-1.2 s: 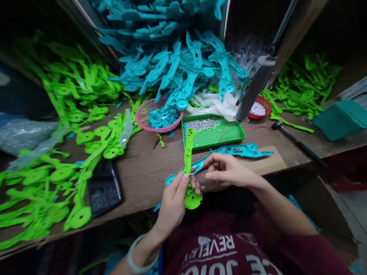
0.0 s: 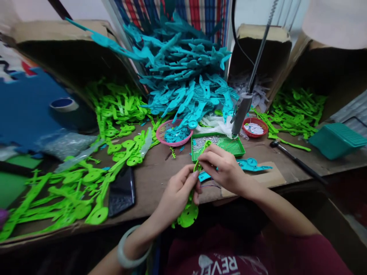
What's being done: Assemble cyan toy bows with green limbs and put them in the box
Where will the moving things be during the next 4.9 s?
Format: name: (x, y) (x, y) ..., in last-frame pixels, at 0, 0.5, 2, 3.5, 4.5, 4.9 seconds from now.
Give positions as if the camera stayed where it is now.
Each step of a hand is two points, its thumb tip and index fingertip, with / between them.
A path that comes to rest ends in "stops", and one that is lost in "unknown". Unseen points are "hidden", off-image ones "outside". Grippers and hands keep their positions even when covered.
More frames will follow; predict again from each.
cyan toy bow body: (238, 166) (238, 166) (238, 166) (214, 168) (218, 170) (220, 171)
green limb half with wire channel: (196, 170) (199, 161) (202, 174) (148, 186) (160, 188) (163, 190)
left hand: (201, 172)/(204, 168) (197, 176)/(200, 164) (201, 189)/(206, 177) (158, 184)/(158, 192) (172, 185)/(173, 196) (173, 187)/(173, 197)
right hand: (200, 162)/(198, 167) (201, 168)/(203, 168) (203, 179)/(203, 182) (186, 186)/(185, 178) (197, 188)/(194, 182) (197, 190)/(194, 183)

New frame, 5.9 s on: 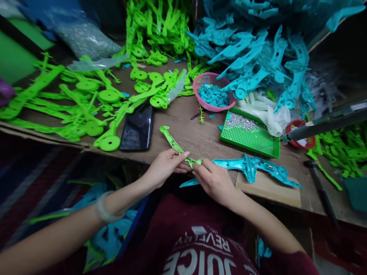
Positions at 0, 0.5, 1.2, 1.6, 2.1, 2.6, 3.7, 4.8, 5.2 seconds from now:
cyan toy bow body: (248, 167) (249, 168) (249, 167) (249, 167) (252, 169) (254, 171) (267, 174) (246, 172) (238, 167)
green limb half with wire channel: (179, 150) (180, 150) (181, 152) (187, 150) (188, 146) (189, 145) (190, 143) (194, 138) (194, 138)
left hand: (194, 152)/(187, 159) (194, 157)/(187, 158) (196, 163)/(190, 157) (192, 160)/(186, 159) (205, 174)/(204, 165) (206, 172)/(207, 163) (219, 174)/(220, 168) (221, 172)/(223, 164) (222, 171)/(223, 172)
right hand: (194, 173)/(193, 172) (196, 171)/(195, 173) (205, 165)/(203, 169) (206, 163)/(202, 167) (206, 163)/(206, 166) (208, 166)/(206, 167) (224, 163)/(218, 166) (236, 166)/(229, 167) (238, 166)/(233, 168)

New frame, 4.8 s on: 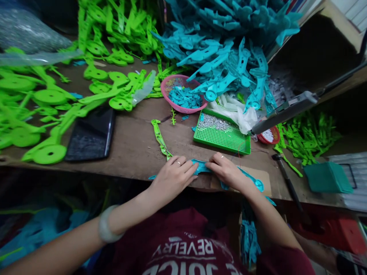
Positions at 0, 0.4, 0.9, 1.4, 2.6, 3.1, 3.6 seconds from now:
cyan toy bow body: (221, 172) (212, 168) (213, 170) (214, 170) hidden (227, 180) (236, 175)
left hand: (195, 175)/(196, 166) (196, 174)/(197, 174) (199, 173)/(199, 173) (200, 173)/(199, 172) unknown
right hand: (210, 167)/(204, 169) (212, 167)/(207, 170) (209, 166)/(208, 169) (209, 166)/(207, 169) (291, 108)/(284, 110) (297, 100)/(284, 110) (305, 144)/(297, 150)

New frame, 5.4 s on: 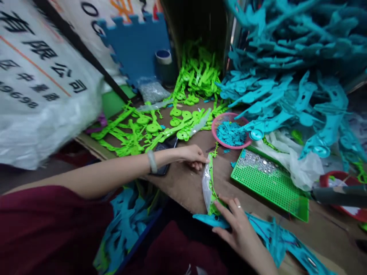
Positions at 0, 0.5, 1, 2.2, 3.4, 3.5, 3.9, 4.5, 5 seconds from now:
cyan toy bow body: (275, 238) (275, 238) (275, 238) (275, 238) (275, 238) (275, 238) (275, 238) (275, 238) (261, 234)
green limb cover half: hidden hidden (183, 197) (240, 188) (219, 188) (219, 186) (218, 186) (216, 184) (209, 192)
left hand: (214, 165)/(202, 164) (167, 114)/(160, 122) (170, 154)/(163, 154) (213, 177)/(215, 171) (210, 187)/(213, 170) (210, 187)/(212, 173) (210, 188)/(211, 179) (209, 224)/(216, 216) (208, 238)/(217, 226)
right hand: (217, 228)/(211, 204) (213, 234)/(213, 206) (204, 250)/(199, 220) (244, 221)/(241, 205) (220, 217)/(214, 203) (220, 221)/(214, 206) (221, 222)/(213, 208) (218, 223)/(214, 208) (202, 188)/(211, 205)

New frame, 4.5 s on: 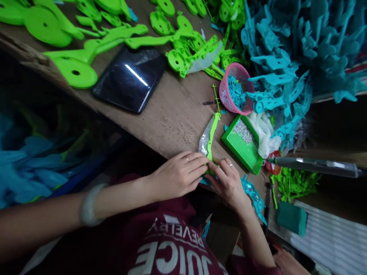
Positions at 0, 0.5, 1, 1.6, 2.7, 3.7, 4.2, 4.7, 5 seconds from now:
cyan toy bow body: (247, 188) (232, 182) (244, 179) (250, 181) hidden (248, 180) (248, 180) (243, 180) (253, 176)
translucent blade insert: (204, 141) (196, 142) (197, 147) (204, 142) hidden (207, 146) stops
green limb cover half: (211, 141) (203, 148) (203, 154) (209, 148) hidden (212, 151) stops
gray electric screwdriver: (315, 166) (315, 166) (315, 166) (313, 164) (289, 145) hidden hidden (334, 191) (294, 147)
left hand: (202, 176)/(208, 170) (197, 187)/(207, 177) (197, 188)/(208, 177) (194, 179)/(216, 175) unknown
right hand: (206, 175)/(204, 163) (235, 141)/(228, 159) (222, 100)/(210, 126) (309, 169)/(308, 161) (279, 138)/(279, 133) unknown

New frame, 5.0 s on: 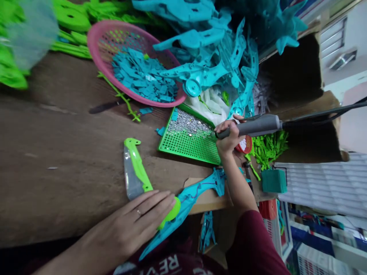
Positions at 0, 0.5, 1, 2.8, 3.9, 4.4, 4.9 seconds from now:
gray electric screwdriver: (251, 127) (249, 124) hidden (259, 175) (182, 106) (259, 153) (284, 167)
left hand: (155, 220)/(178, 211) (149, 228)/(174, 212) (155, 230)/(175, 213) (148, 234)/(172, 213) (155, 230)/(174, 211) (152, 227)/(172, 211) unknown
right hand: (233, 119)/(229, 119) (233, 119)/(229, 118) (167, 218)/(170, 185) (202, 160)/(193, 149) (111, 114)/(130, 96) unknown

